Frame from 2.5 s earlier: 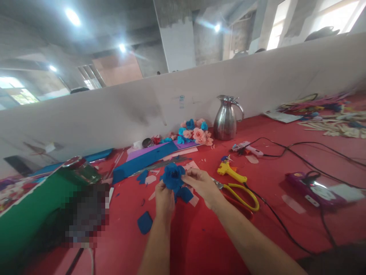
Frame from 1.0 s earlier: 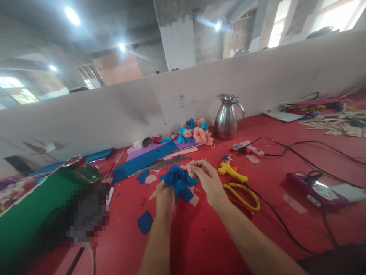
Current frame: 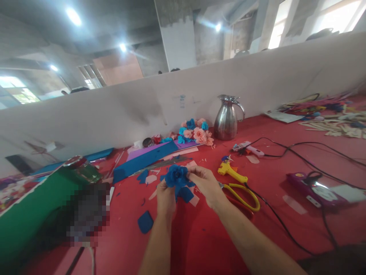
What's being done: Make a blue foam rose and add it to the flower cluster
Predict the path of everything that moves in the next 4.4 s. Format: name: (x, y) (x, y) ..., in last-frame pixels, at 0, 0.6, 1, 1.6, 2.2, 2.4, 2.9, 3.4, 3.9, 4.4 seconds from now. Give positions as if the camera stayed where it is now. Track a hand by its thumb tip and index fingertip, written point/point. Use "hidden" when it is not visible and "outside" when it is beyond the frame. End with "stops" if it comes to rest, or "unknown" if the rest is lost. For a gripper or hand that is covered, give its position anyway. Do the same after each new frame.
blue foam rose: (177, 176) (180, 177) (176, 177) (174, 175) (173, 173) (174, 174) (174, 171) (164, 168) (161, 171) (166, 169)
blue foam petal: (186, 195) (186, 195) (186, 195) (186, 195) (186, 195) (186, 195) (186, 195) (186, 195) (187, 194) (184, 184)
left hand: (179, 178)/(178, 184) (180, 180)/(180, 181) (177, 178)/(178, 181) (176, 178)/(175, 180) (176, 178)/(176, 177) (177, 178)/(176, 176) (178, 178)/(177, 174) (171, 175)/(170, 173) (170, 175)/(167, 179) (180, 177)/(177, 173)
right hand: (185, 174)/(185, 176) (189, 170)/(186, 170) (186, 175)/(184, 177) (190, 171)/(188, 171) (186, 175)/(186, 180) (183, 176)/(185, 182) (189, 174)/(187, 179) (190, 173)/(188, 179) (191, 191)/(190, 189) (186, 179)/(185, 180)

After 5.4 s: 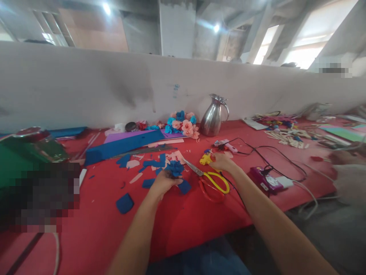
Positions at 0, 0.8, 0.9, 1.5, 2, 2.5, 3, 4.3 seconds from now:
blue foam rose: (175, 169) (177, 171) (178, 171) (179, 172) (180, 172) (180, 172) (180, 173) (164, 160)
yellow hot glue gun: (208, 159) (204, 186) (202, 187) (199, 188) (202, 185) (204, 184) (205, 189) (220, 162)
blue foam petal: (184, 187) (184, 187) (184, 187) (183, 192) (184, 190) (185, 189) (185, 190) (182, 155)
left hand: (184, 181)/(181, 176) (183, 184)/(180, 182) (183, 184)/(179, 184) (183, 189)/(179, 184) (183, 189)/(178, 185) (184, 189)/(178, 185) (183, 189)/(178, 185) (171, 166)/(170, 165)
right hand: (211, 163)/(213, 161) (203, 193)/(194, 187) (200, 196)/(192, 189) (198, 196)/(191, 190) (200, 192)/(194, 189) (201, 190)/(195, 186) (203, 196)/(200, 188) (184, 152)/(179, 152)

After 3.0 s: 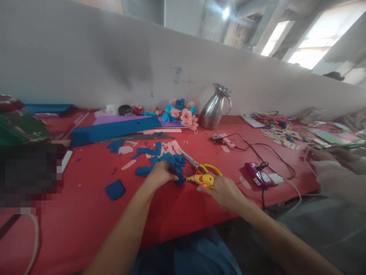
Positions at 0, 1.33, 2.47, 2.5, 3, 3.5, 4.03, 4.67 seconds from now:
blue foam rose: (176, 163) (160, 148) (156, 153) (156, 153) (160, 152) (153, 150) (157, 149) (159, 151)
yellow hot glue gun: (202, 180) (218, 154) stops
blue foam petal: (180, 180) (179, 144) (187, 138) (187, 138) (187, 138) (182, 140) (177, 140) (172, 142)
left hand: (178, 179)/(173, 175) (168, 155)/(166, 154) (167, 154)/(165, 154) (167, 154)/(166, 153) (165, 155)/(163, 160) (164, 150)/(162, 150) (171, 150)/(166, 146) (167, 151)/(166, 153)
right hand: (198, 187)/(195, 179) (182, 141)/(177, 141) (191, 134)/(190, 134) (192, 134)/(190, 134) (191, 135)/(190, 135) (186, 137)/(183, 137) (182, 137)/(180, 141) (177, 140)/(174, 145)

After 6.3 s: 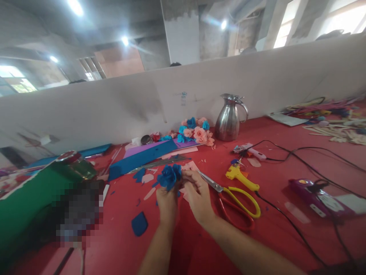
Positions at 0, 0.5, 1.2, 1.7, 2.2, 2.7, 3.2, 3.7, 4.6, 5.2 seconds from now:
blue foam rose: (170, 176) (171, 176) (173, 176) (171, 175) (173, 168) (176, 166) (178, 167) (177, 169) stops
left hand: (182, 180)/(182, 183) (181, 181)/(182, 184) (181, 182)/(180, 187) (181, 182)/(181, 183) (182, 178)/(184, 183) (182, 180)/(181, 186) (179, 180)/(180, 186) (178, 179)/(179, 176) (166, 175)/(169, 171) (178, 180)/(176, 172)
right hand: (184, 182)/(179, 176) (182, 180)/(178, 178) (181, 182)/(180, 179) (185, 186)/(180, 181) (185, 177)/(184, 175) (179, 181)/(179, 177) (180, 179)/(180, 180) (181, 181)/(178, 181) (181, 182)/(177, 183) (181, 183)/(178, 184)

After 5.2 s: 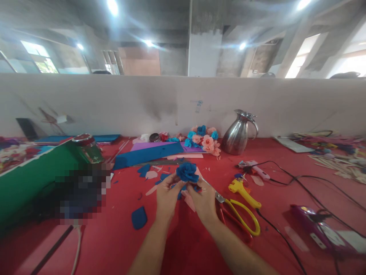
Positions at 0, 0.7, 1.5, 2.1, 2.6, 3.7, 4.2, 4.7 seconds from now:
blue foam rose: (187, 173) (186, 176) (186, 171) (186, 177) (188, 183) (186, 184) (181, 175) (185, 167)
left hand: (186, 181)/(184, 173) (186, 183)/(184, 175) (188, 180)/(186, 180) (188, 184)/(187, 185) (189, 187)/(185, 193) (185, 185)/(182, 194) (186, 183)/(185, 184) (187, 180)/(186, 179)
right hand: (188, 184)/(184, 185) (188, 187)/(184, 189) (187, 184)/(183, 183) (189, 186)/(184, 188) (190, 188)/(188, 193) unknown

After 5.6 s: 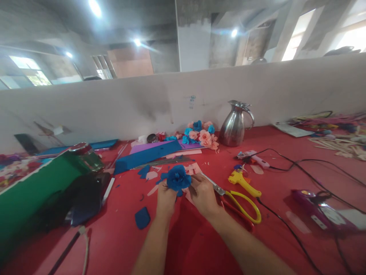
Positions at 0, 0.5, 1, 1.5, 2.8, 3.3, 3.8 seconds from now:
blue foam rose: (178, 178) (183, 172) (156, 167) (133, 168) (137, 182) (139, 181) (148, 180)
blue foam petal: (142, 218) (142, 218) (142, 218) (142, 218) (166, 192) (166, 200) (170, 199)
left hand: (182, 182)/(178, 190) (186, 180)/(187, 180) (163, 173)/(166, 175) (142, 175)/(143, 178) (157, 184)/(155, 184) (158, 183)/(157, 185) (169, 193)/(169, 188)
right hand: (189, 184)/(183, 186) (186, 185)/(178, 188) (186, 189)/(182, 190) (156, 222)/(153, 216) (174, 196)/(170, 196) (172, 197)/(169, 199) (175, 191)/(172, 191)

